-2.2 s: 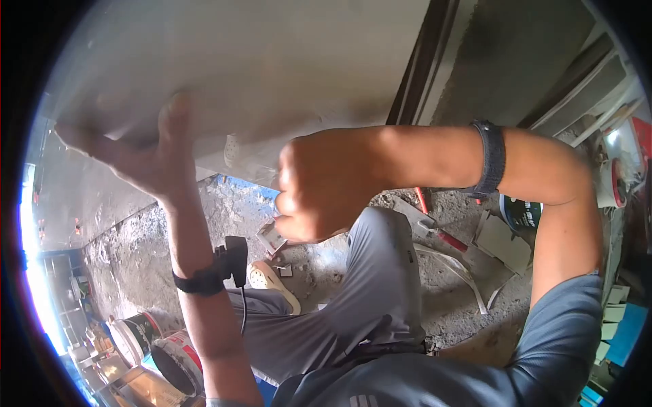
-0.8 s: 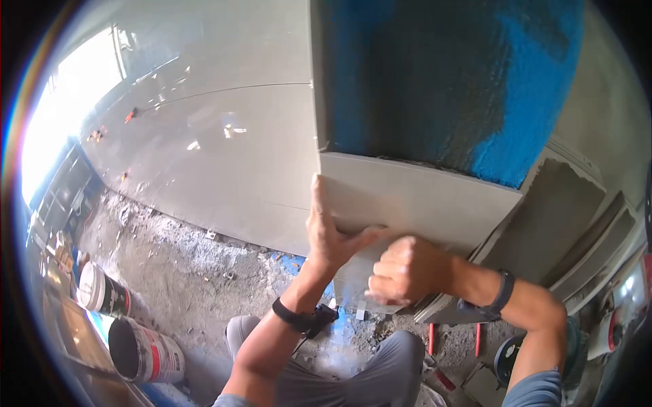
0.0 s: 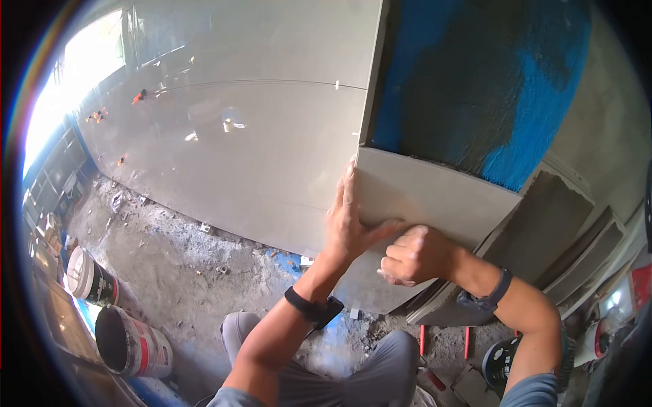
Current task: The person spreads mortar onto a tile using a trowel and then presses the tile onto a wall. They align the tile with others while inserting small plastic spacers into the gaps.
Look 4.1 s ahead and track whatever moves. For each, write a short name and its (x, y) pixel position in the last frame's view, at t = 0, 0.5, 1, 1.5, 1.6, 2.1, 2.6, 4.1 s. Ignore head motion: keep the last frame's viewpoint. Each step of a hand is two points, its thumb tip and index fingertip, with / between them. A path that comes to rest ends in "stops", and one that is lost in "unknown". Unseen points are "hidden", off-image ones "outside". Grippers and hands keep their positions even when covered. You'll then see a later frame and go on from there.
large grey wall tile: (423, 203) (419, 206) (422, 223) (411, 244) (408, 243) (411, 245) (412, 246) (424, 204)
left hand: (397, 224)/(344, 166) (351, 275)/(331, 252) (340, 278)/(315, 254) (342, 278)/(317, 256) (343, 279)/(320, 257) (346, 279)/(328, 261) (345, 279)/(329, 261) (348, 278)/(332, 252)
right hand: (387, 268)/(405, 265) (382, 262)/(397, 266) (377, 271)/(388, 276) (350, 292)/(355, 290) (345, 297)/(349, 294) (348, 297)/(352, 294) (348, 299)/(353, 295) (395, 295)/(402, 295)

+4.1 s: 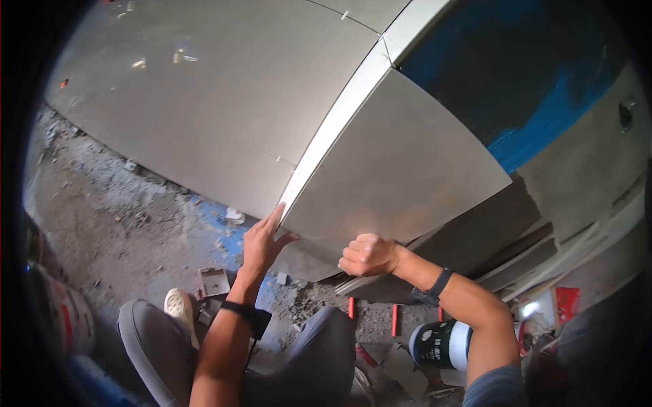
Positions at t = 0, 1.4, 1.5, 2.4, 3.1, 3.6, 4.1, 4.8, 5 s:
large grey wall tile: (392, 168) (348, 216) (346, 219) (378, 191) stops
white cross tile spacer: hidden hidden hidden hidden hidden (231, 285) (285, 298) (321, 299) (320, 301)
left hand: (293, 237)/(278, 203) (283, 235)/(284, 203) (284, 236)/(283, 204) (217, 283)/(220, 278) (218, 284)/(218, 282) (232, 286)/(227, 285) (282, 300)/(277, 302) (320, 298)/(316, 294) (319, 300)/(316, 296)
right hand: (351, 263)/(360, 264) (364, 288)/(373, 290) (368, 289)/(376, 290) (276, 330)/(280, 330) (283, 341)/(285, 342) (282, 325)/(285, 325) (286, 302)/(289, 302) (321, 306)/(323, 301) (320, 306)/(321, 302)

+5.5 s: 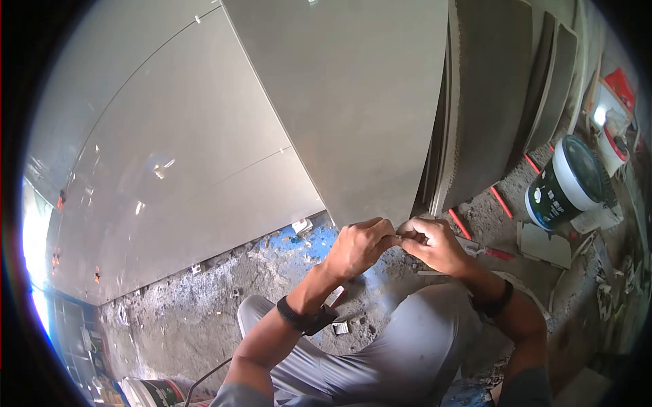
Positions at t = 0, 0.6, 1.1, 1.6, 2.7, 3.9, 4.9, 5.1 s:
large grey wall tile: (351, 86) (351, 86) (352, 71) (360, 92) (347, 77) (351, 87) (342, 98) (323, 73)
white cross tile spacer: (398, 236) (400, 227) (374, 206) (344, 205) (347, 204) (406, 154) (401, 167) (407, 174)
left hand: (394, 240)/(387, 236) (290, 154)/(263, 122) (273, 50)/(221, 7) (278, 45)/(217, 7) (287, 60)/outside (292, 147)/(347, 122) (322, 192)/(314, 198) (357, 145)/(359, 128)
right hand: (403, 241)/(403, 236) (400, 231)/(403, 229) (381, 209)/(386, 207) (351, 208)/(352, 205) (350, 208)/(352, 205) (408, 158)/(413, 159) (407, 170)/(410, 168) (413, 176)/(415, 176)

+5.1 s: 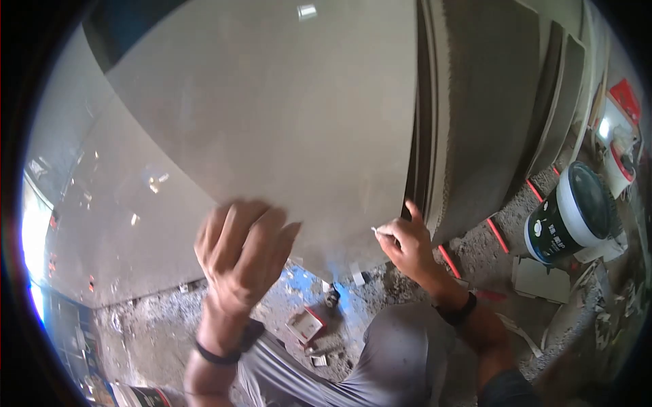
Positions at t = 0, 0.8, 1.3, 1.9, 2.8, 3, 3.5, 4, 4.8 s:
large grey wall tile: (285, 107) (295, 114) (298, 128) (284, 98) (319, 125) (314, 81) (261, 94) (257, 128) (256, 177)
white cross tile spacer: (375, 230) (365, 263) (361, 260) (367, 203) (376, 201) (369, 206) (368, 210) (372, 206) (338, 249)
left hand: (287, 224)/(280, 212) outside (194, 19)/outside (243, 217)/(226, 231) (239, 237)/(217, 228) (181, 165)/(131, 137) (158, 137)/(113, 91) (143, 145)/(120, 88) (131, 218)/(118, 91)
right hand: (383, 232)/(384, 233) (370, 268)/(372, 266) (368, 262)/(371, 261) (374, 204)/(376, 203) (380, 211)/(380, 208) (375, 210)/(379, 211) (373, 215)/(379, 215) (375, 210)/(382, 211) (342, 251)/(343, 250)

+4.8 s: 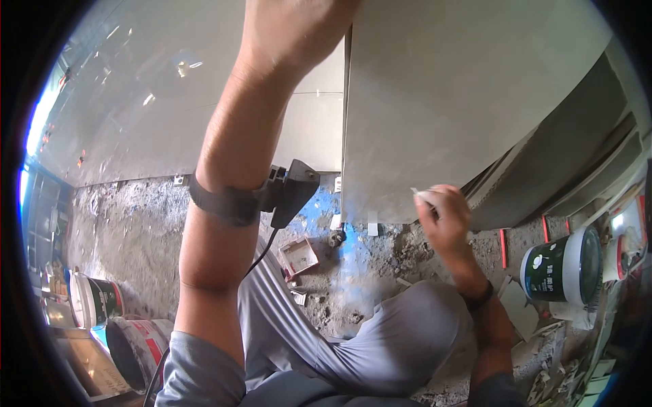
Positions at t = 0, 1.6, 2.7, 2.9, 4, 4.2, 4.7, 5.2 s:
large grey wall tile: (448, 76) (414, 81) (462, 72) (459, 70) (456, 65) (457, 63) (463, 65) (469, 67)
white cross tile spacer: (415, 191) (364, 179) stops
white cross tile spacer: hidden (428, 216) (456, 188) stops
right hand: (420, 195)/(425, 195) (431, 218)/(437, 214) (461, 194)/(467, 197) (461, 193)/(467, 195) (465, 190)/(471, 191) (463, 191)/(470, 190) unknown

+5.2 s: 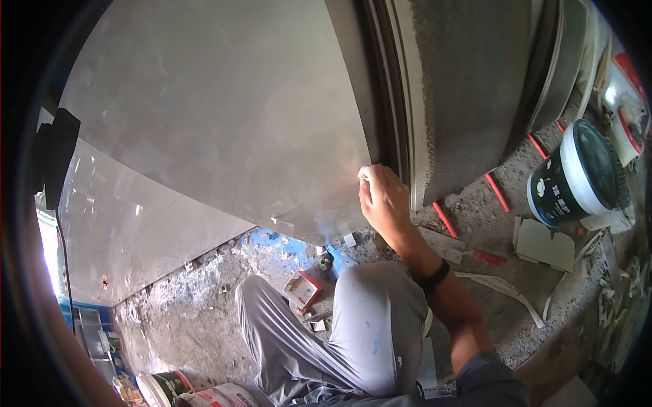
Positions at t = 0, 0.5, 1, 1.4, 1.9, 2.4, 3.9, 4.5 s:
large grey wall tile: (228, 107) (226, 108) (259, 99) (266, 91) (224, 56) (202, 82) (246, 107) (250, 113)

